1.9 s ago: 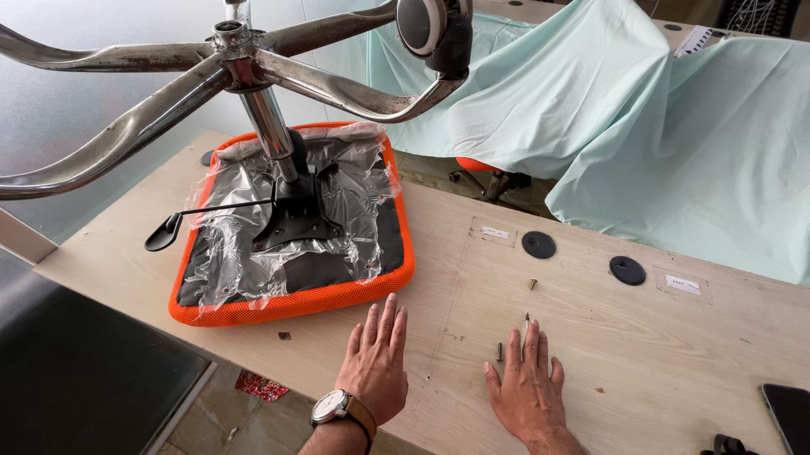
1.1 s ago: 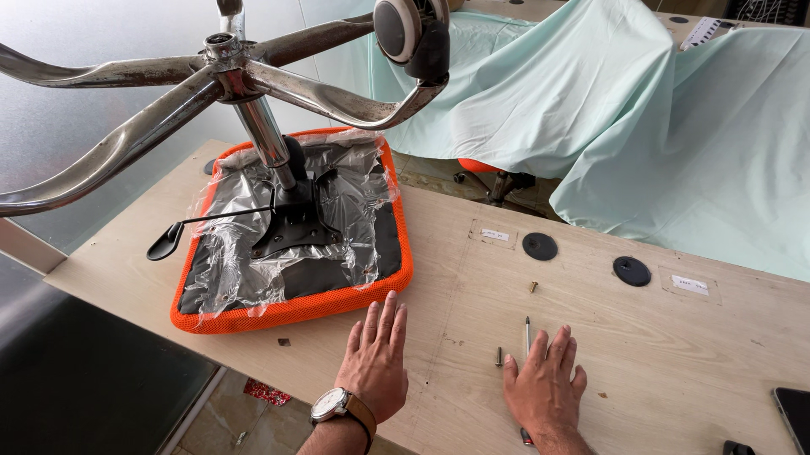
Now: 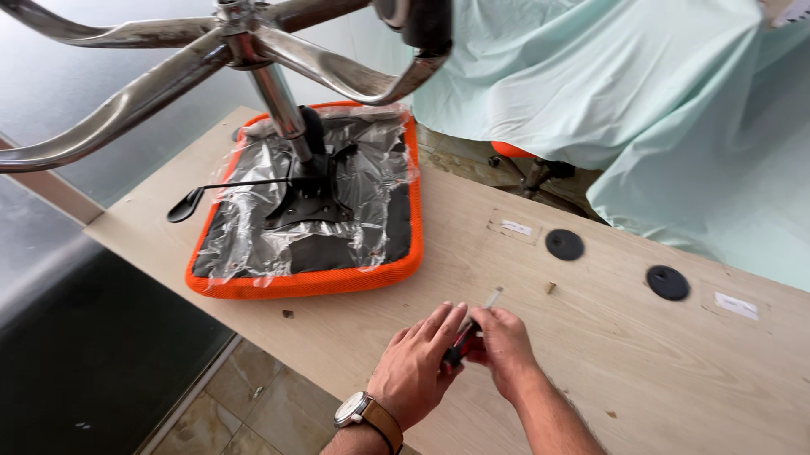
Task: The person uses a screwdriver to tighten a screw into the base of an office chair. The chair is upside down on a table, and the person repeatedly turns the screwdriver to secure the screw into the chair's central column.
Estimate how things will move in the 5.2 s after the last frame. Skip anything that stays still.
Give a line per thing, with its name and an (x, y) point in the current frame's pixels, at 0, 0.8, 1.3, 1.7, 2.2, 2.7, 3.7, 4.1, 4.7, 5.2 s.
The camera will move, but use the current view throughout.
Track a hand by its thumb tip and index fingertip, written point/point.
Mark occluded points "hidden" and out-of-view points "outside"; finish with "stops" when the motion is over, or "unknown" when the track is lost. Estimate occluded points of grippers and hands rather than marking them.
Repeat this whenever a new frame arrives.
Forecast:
screwdriver with black and red handle: (468, 332) (335, 239) (332, 192) (298, 160) (325, 159) (344, 176) (355, 181) (347, 186) (336, 192) (345, 189)
dark-headed screw: (344, 212) (344, 212) (344, 212) (346, 203) (348, 192) (349, 193) hidden hidden hidden hidden
left hand: (458, 369)/(463, 303) (346, 225)/(331, 222) (343, 187)/(334, 179) (309, 157)/(293, 144) (326, 141)/(319, 133) (339, 150)/(332, 139) (346, 151)/(341, 123) (322, 143)/(327, 109) (309, 151)/(322, 135) (325, 150)/(333, 141)
right hand: (475, 307)/(470, 318) (408, 260)/(416, 220) (397, 251)/(394, 232) (376, 258)/(372, 248) (367, 226)/(374, 215) (364, 228)/(370, 220) (363, 236)/(371, 223) (366, 239)/(373, 223) stops

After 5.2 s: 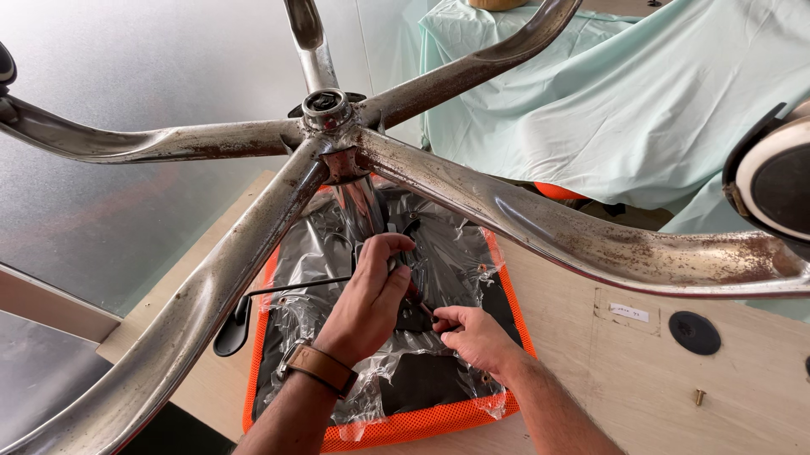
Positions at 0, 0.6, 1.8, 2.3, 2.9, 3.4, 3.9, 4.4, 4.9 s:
left hand: (405, 267)/(408, 248) (436, 263)/(431, 242) (404, 253)/(400, 227) (409, 263)/(399, 237) (415, 256)/(403, 224) (426, 256)/(411, 233) (416, 257)/(398, 236) (412, 263)/(394, 250) (419, 265)/(407, 250)
right hand: (444, 338)/(436, 315) (432, 340)/(437, 315) (430, 344)/(430, 308) (428, 349)/(430, 309) (424, 344)/(428, 311) (423, 339)/(427, 312) (424, 342)/(426, 312) stops

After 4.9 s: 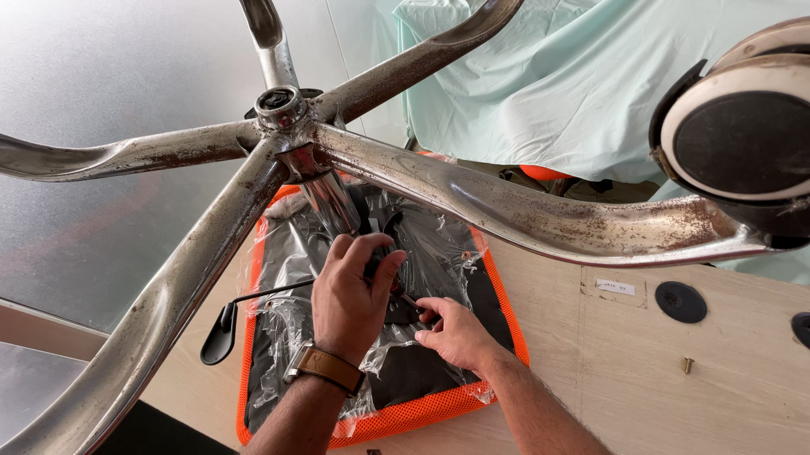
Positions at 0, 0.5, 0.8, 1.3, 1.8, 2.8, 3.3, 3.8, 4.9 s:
screwdriver with black and red handle: (394, 284) (396, 283) (396, 282) (393, 286) (396, 284) (350, 294) (359, 304) (374, 325) (443, 329)
dark-headed screw: hidden hidden hidden hidden hidden hidden (438, 316) (484, 332) (494, 351)
left hand: (396, 258)/(385, 245) (400, 253)/(381, 247) (405, 263)/(394, 244) (393, 261)/(387, 239) (404, 264)/(393, 248) (364, 268)/(341, 258) (370, 282)/(352, 270) (381, 312)/(359, 283) (450, 314)/(439, 290)
right hand: (418, 338)/(419, 305) (420, 337)/(420, 304) (420, 338)/(420, 304) (419, 336)/(420, 304) (421, 333)/(422, 303) (419, 313)/(435, 305) (437, 306)/(431, 301) (480, 339)/(486, 324) (489, 355)/(495, 350)

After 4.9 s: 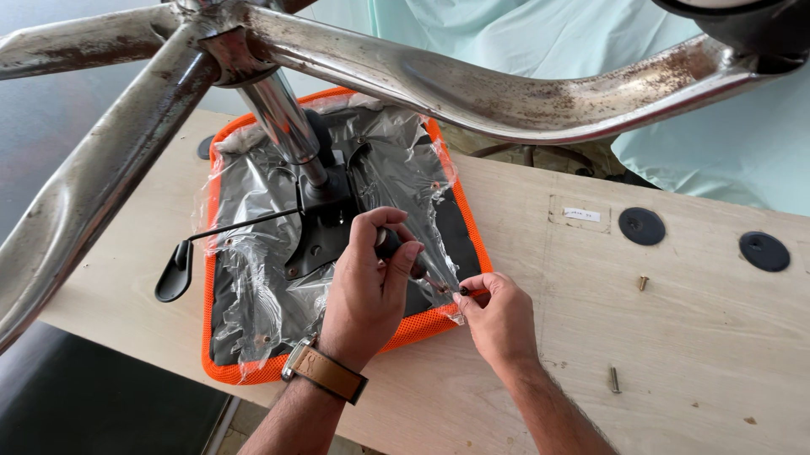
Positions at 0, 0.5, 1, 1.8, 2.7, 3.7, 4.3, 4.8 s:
screwdriver with black and red handle: (406, 259) (411, 262) (406, 263) (411, 251) (426, 235) (434, 235) (422, 247) (429, 248)
dark-headed screw: (463, 292) (451, 274) (445, 282) (442, 290) stops
left hand: (414, 244)/(402, 220) (420, 252)/(408, 228) (412, 253)/(403, 228) (422, 238)/(406, 202) (460, 246)/(435, 204) (454, 238)/(444, 188) (443, 260)/(440, 200) (443, 255)/(441, 202)
right hand: (459, 296)/(464, 291) (446, 281)/(445, 270) (445, 285)/(443, 274) (439, 295)/(442, 284) (435, 299)/(437, 288) stops

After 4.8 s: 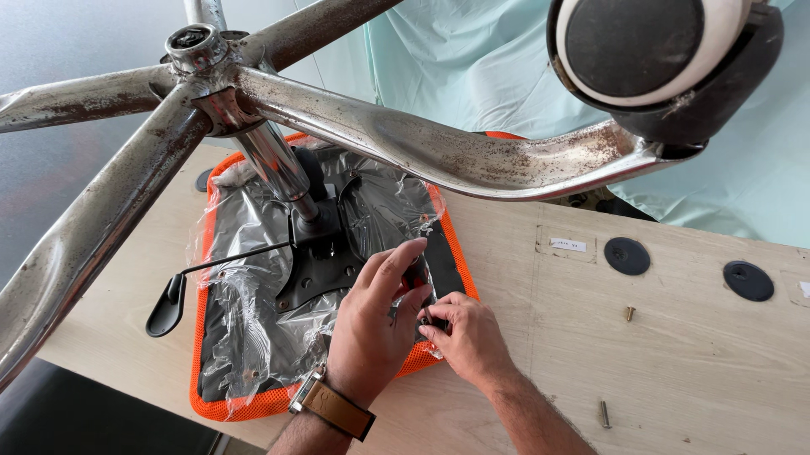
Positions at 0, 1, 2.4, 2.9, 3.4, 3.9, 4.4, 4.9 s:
screwdriver with black and red handle: (411, 282) (404, 278) (410, 265) (416, 270) (418, 269) (414, 271) (402, 269) (404, 280)
left hand: (425, 288)/(422, 239) (425, 286)/(416, 236) (426, 260)/(414, 209) (429, 262)/(411, 198) (426, 266)/(423, 204) (404, 257)/(409, 207) (415, 273)/(410, 225) (436, 296)/(405, 227)

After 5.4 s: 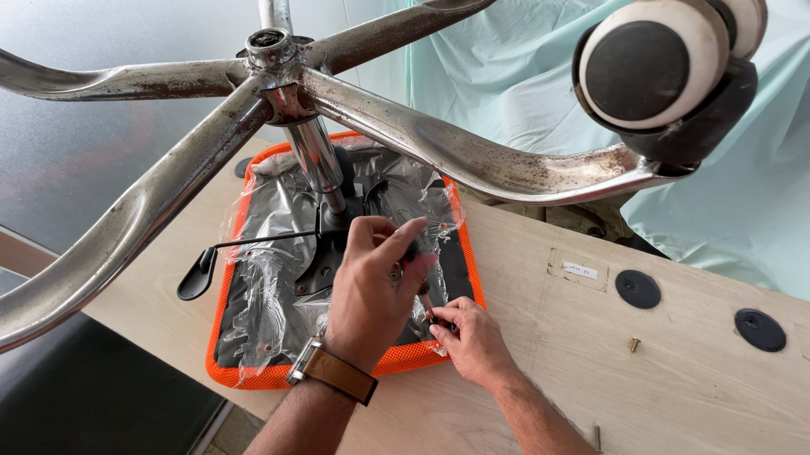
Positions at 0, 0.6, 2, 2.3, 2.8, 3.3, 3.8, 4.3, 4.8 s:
left hand: (426, 261)/(417, 222) (413, 269)/(424, 225) (412, 266)/(423, 221) (412, 264)/(415, 222) (411, 270)/(415, 219) (417, 265)/(415, 214) (416, 285)/(416, 227) (440, 282)/(423, 218) (430, 269)/(413, 213)

